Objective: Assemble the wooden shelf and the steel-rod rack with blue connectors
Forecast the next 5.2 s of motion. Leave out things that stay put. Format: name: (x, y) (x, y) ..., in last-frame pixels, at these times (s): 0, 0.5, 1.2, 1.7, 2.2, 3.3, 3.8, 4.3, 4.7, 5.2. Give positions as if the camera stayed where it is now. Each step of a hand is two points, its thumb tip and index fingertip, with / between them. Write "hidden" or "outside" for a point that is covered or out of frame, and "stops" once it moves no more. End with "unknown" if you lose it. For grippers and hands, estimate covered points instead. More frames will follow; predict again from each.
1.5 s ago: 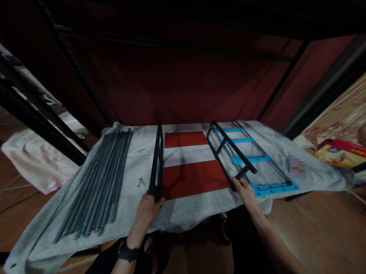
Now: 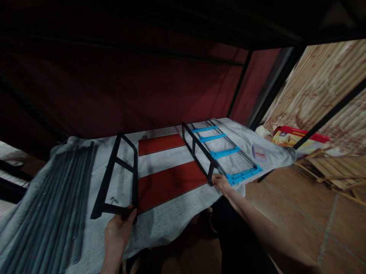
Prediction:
black metal side frame: (121, 170) (121, 170) (121, 170) (121, 170) (120, 170) (120, 170) (125, 174) (131, 172) (136, 171) (135, 172)

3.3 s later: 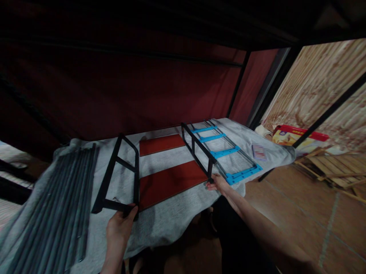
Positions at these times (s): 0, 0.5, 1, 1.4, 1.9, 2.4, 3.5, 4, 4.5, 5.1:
black metal side frame: (122, 170) (127, 173) (133, 172) (138, 171) (137, 172) (137, 172) (132, 173) stops
left hand: (137, 208)/(135, 207) (135, 215)/(131, 213) (133, 209)/(135, 214) (132, 211)/(136, 214) (132, 208)/(138, 214) (132, 208)/(135, 218) (133, 208)/(131, 211) (135, 209)/(133, 218) unknown

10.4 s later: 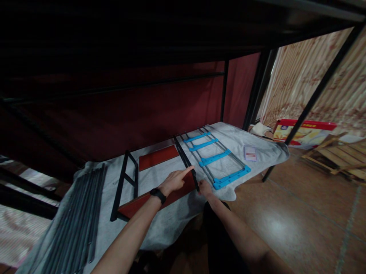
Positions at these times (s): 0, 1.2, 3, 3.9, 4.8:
black metal side frame: (127, 183) (127, 183) (127, 183) (127, 183) (130, 190)
left hand: (182, 182)/(193, 167) (182, 183)/(193, 168) (182, 184)/(195, 170) (173, 204)/(179, 191) (129, 230)/(135, 226)

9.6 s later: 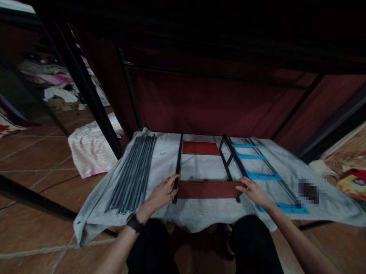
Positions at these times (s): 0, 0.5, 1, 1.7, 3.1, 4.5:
left hand: (176, 189)/(180, 177) (177, 188)/(179, 179) (177, 188)/(180, 178) (172, 182)/(174, 177) (177, 187)/(173, 177) (172, 188)/(173, 178)
right hand: (238, 187)/(237, 186) (238, 187)/(238, 186) (238, 186)/(238, 185) (235, 189)/(231, 180) (212, 186)/(206, 182) (181, 187)/(176, 185)

